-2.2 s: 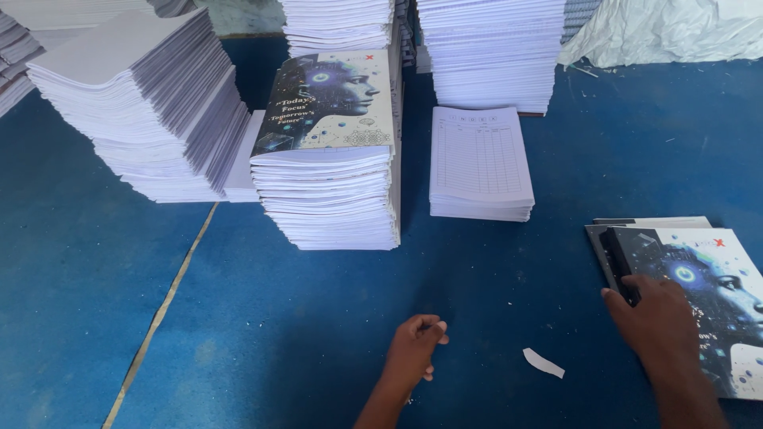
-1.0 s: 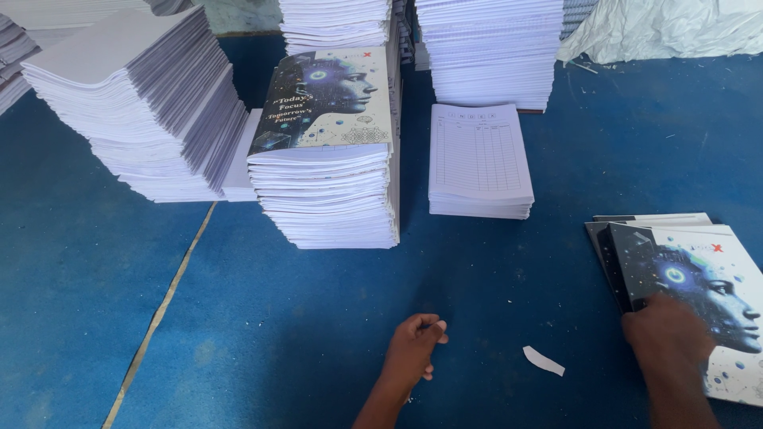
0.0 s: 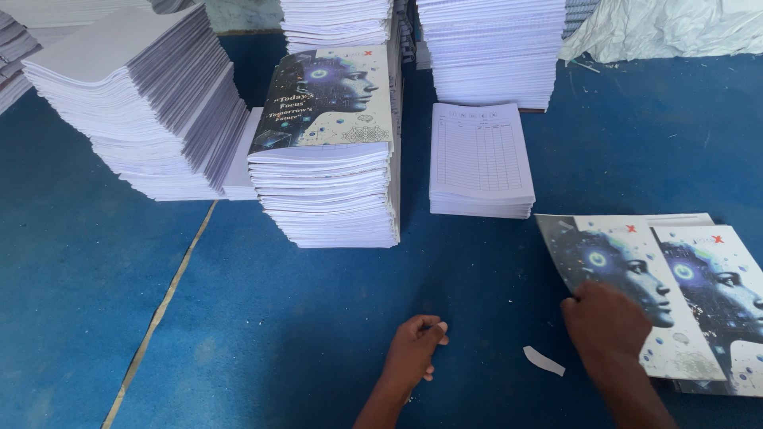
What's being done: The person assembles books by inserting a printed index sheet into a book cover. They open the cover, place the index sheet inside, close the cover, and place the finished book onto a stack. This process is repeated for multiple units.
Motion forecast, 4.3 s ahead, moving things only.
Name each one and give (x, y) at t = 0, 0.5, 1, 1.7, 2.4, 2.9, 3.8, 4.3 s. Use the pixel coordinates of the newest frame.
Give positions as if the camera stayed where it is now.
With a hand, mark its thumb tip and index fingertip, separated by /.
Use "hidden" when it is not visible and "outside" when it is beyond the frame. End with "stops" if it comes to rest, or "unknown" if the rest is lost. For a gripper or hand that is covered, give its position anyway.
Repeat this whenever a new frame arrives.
printed book cover with futuristic face: (626, 296) (575, 300) (528, 309) (510, 315) (497, 321) (499, 323) (513, 319) (518, 315)
left hand: (444, 324)/(437, 322) (446, 324)/(438, 322) (449, 326)/(447, 325) (454, 334)/(458, 335) (450, 347)/(450, 341) (448, 349)/(450, 344) (452, 347)/(444, 341) (447, 337)/(449, 334)
right hand: (567, 302)/(581, 307) (520, 316)/(532, 315) (477, 329)/(487, 330) (464, 331)/(474, 325) (511, 321)/(531, 322) (531, 323)/(555, 334) (565, 304)/(572, 297) (567, 295)/(571, 284)

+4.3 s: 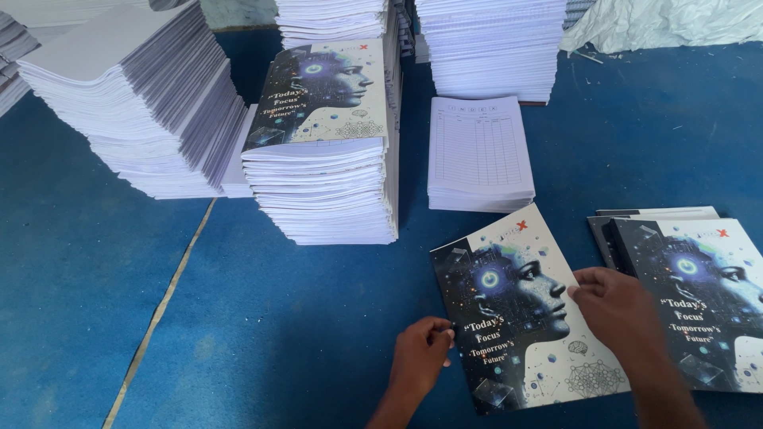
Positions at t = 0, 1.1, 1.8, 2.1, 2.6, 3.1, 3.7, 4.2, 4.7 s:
printed book cover with futuristic face: (521, 310) (489, 317) (480, 321) (465, 326) (456, 328) (455, 327) (458, 327) stops
left hand: (450, 332)/(452, 329) (441, 316)/(445, 316) (429, 300)/(443, 315) (428, 316)/(439, 318) (414, 306)/(433, 308) (380, 290)/(419, 290) (362, 270)/(359, 279) (369, 290)/(363, 292) (373, 310)/(351, 290)
right hand: (571, 289)/(575, 279) (518, 274)/(498, 287) (452, 313)/(461, 325) (444, 332)/(460, 332) (431, 343)/(458, 301) (431, 352)/(466, 301) (434, 356)/(471, 302) (445, 359)/(484, 301) (476, 321)/(487, 315)

